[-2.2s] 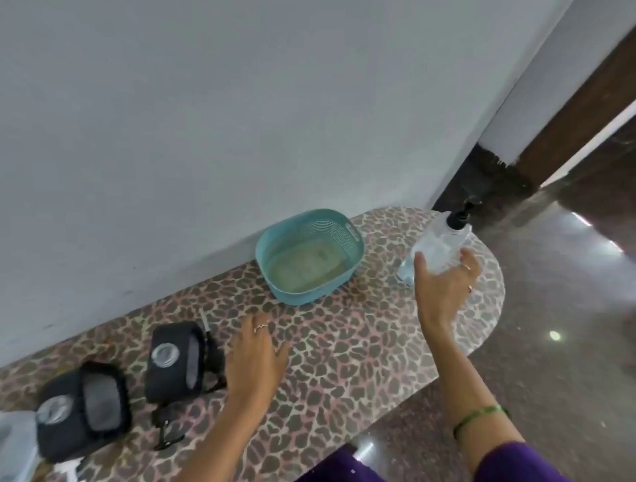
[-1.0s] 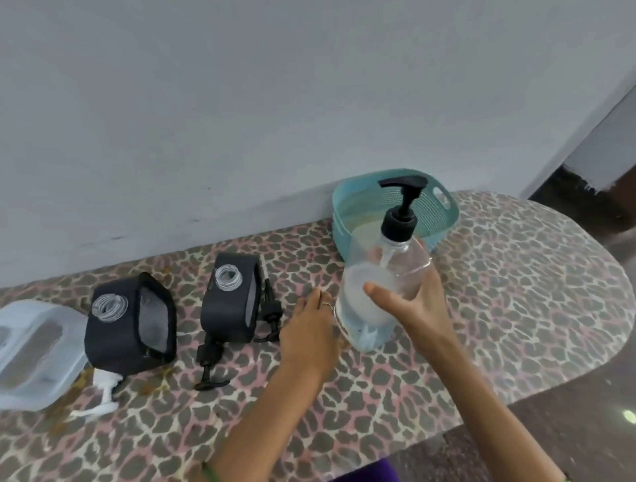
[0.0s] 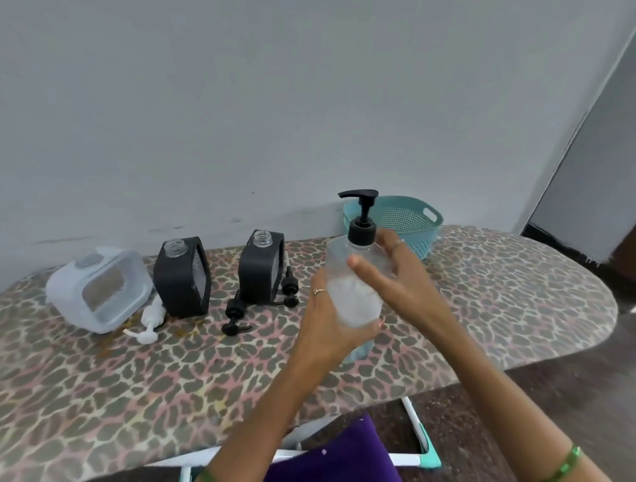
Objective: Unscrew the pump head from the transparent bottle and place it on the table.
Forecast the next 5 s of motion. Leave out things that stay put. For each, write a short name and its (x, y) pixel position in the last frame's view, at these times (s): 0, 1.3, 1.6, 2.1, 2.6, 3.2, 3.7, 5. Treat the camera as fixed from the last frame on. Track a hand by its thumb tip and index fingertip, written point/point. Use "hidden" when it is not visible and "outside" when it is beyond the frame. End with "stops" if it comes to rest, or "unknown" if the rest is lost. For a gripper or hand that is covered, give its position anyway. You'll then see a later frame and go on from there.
black pump head with long tube: (362, 229) (355, 219) (353, 220) (352, 226) (357, 217) (393, 129) (412, 97) (455, 282)
left hand: (386, 325)/(338, 265) (372, 315)/(348, 260) (372, 318)/(345, 262) (372, 321)/(347, 269) stops
right hand: (345, 261)/(353, 236) (338, 228)/(370, 228) (332, 241)/(340, 232) (359, 242)/(353, 224) (345, 238)/(330, 205) (382, 112)/(381, 123) (402, 77)/(396, 93) (450, 264)/(454, 282)

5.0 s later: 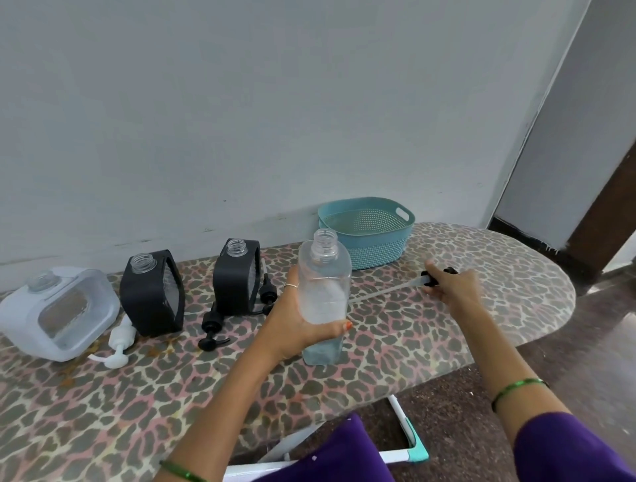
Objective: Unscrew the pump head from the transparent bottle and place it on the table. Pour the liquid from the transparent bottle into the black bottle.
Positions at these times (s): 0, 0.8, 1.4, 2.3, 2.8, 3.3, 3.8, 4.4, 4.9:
transparent bottle: (324, 298) (326, 297) (324, 298) (327, 294) (330, 294) (325, 288) (323, 287) (329, 280) (332, 277)
black pump head with long tube: (429, 278) (425, 278) (413, 287) stops
black square bottle: (237, 277) (237, 277) (237, 277) (232, 263) (242, 332) (254, 338) stops
left hand: (349, 327)/(322, 271) (353, 325)/(327, 272) (327, 300)/(316, 261) (245, 265)/(222, 259) (244, 345)/(222, 312) (257, 359)/(229, 319) stops
right hand: (424, 262)/(429, 278) (433, 268)/(437, 287) (306, 336)/(330, 280) (297, 302)/(333, 268) (303, 305)/(334, 263) (315, 323)/(326, 251) (325, 323)/(316, 254) (324, 314)/(308, 246) (326, 304)/(307, 243)

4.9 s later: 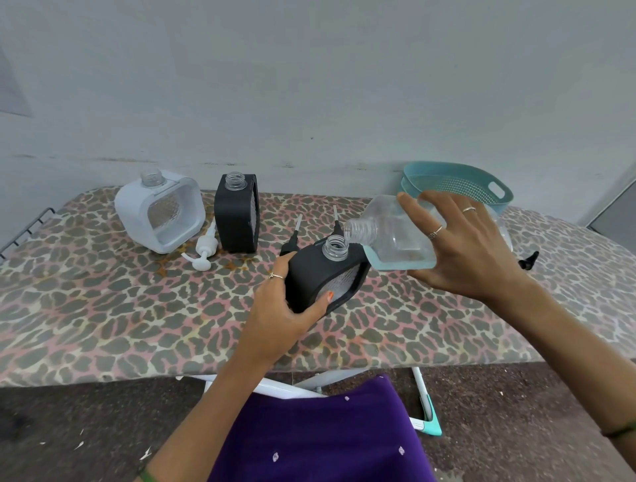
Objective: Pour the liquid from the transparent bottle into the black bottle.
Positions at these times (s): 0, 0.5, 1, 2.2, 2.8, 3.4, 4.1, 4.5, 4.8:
transparent bottle: (422, 235) (426, 232) (428, 229) (432, 224) (431, 224) (432, 224) (433, 223) (435, 220) (437, 219)
left hand: (330, 294)/(311, 254) (330, 294)/(311, 254) (330, 295)/(312, 255) (331, 294)/(314, 256) (330, 294)/(312, 255) (329, 294)/(312, 258) (319, 277)/(315, 257) stops
right hand: (406, 261)/(406, 193) (410, 262)/(404, 190) (410, 260)/(402, 187) (412, 257)/(405, 184) (410, 258)/(405, 183) (410, 257)/(405, 183) (412, 260)/(407, 183) (413, 257)/(409, 180) (417, 254)/(410, 177)

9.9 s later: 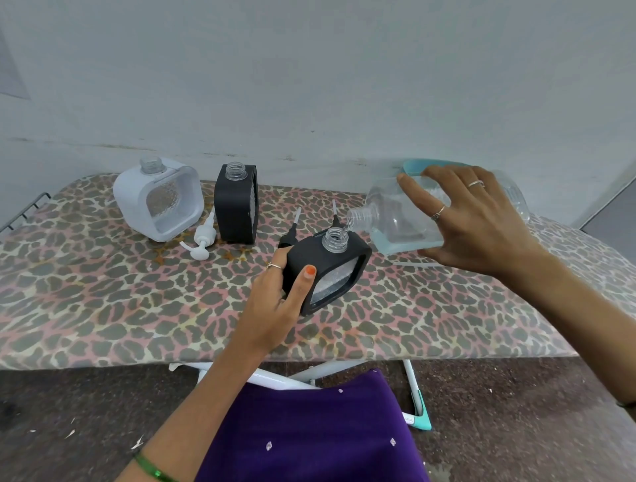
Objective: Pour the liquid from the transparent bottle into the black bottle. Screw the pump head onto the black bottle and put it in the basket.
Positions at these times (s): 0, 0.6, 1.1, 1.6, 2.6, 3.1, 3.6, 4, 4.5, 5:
transparent bottle: (435, 212) (434, 214) (426, 224) (410, 223) (445, 242) (450, 236) stops
black square bottle: (327, 269) (327, 270) (327, 272) (328, 268) (329, 267) (306, 270) (305, 270) (304, 269) (306, 271) (299, 274)
black pump head with short tube: (336, 220) (336, 220) (336, 220) (336, 220) (336, 220) (336, 220) (337, 226) (366, 180) (390, 153) (313, 235)
left hand: (311, 265)/(315, 253) (312, 265)/(314, 253) (312, 267)/(315, 258) (311, 266)/(315, 252) (338, 285)/(313, 247) (305, 291)/(288, 250) stops
right hand: (412, 244)/(407, 171) (410, 244)/(407, 173) (410, 255)/(403, 183) (395, 261)/(421, 189) (410, 247)/(454, 215) (408, 270)/(423, 242) (339, 256)/(317, 241) (351, 184)/(349, 173) (406, 127)/(381, 134) (312, 223)/(301, 225)

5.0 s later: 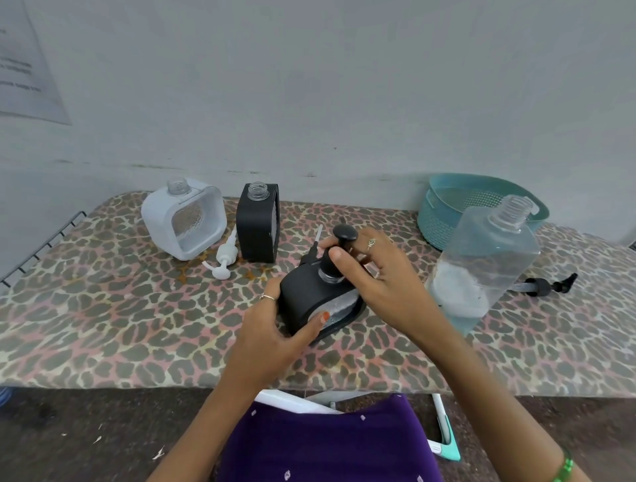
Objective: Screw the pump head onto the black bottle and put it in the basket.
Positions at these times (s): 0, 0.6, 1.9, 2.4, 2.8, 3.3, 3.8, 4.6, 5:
right hand: (334, 249)/(323, 249) (313, 279)/(335, 253) (336, 274)/(324, 251) (340, 273)/(330, 249) (345, 274)/(331, 245) (345, 272)/(331, 233) (330, 272)/(322, 240) (328, 268)/(325, 254) (339, 299)/(328, 245)

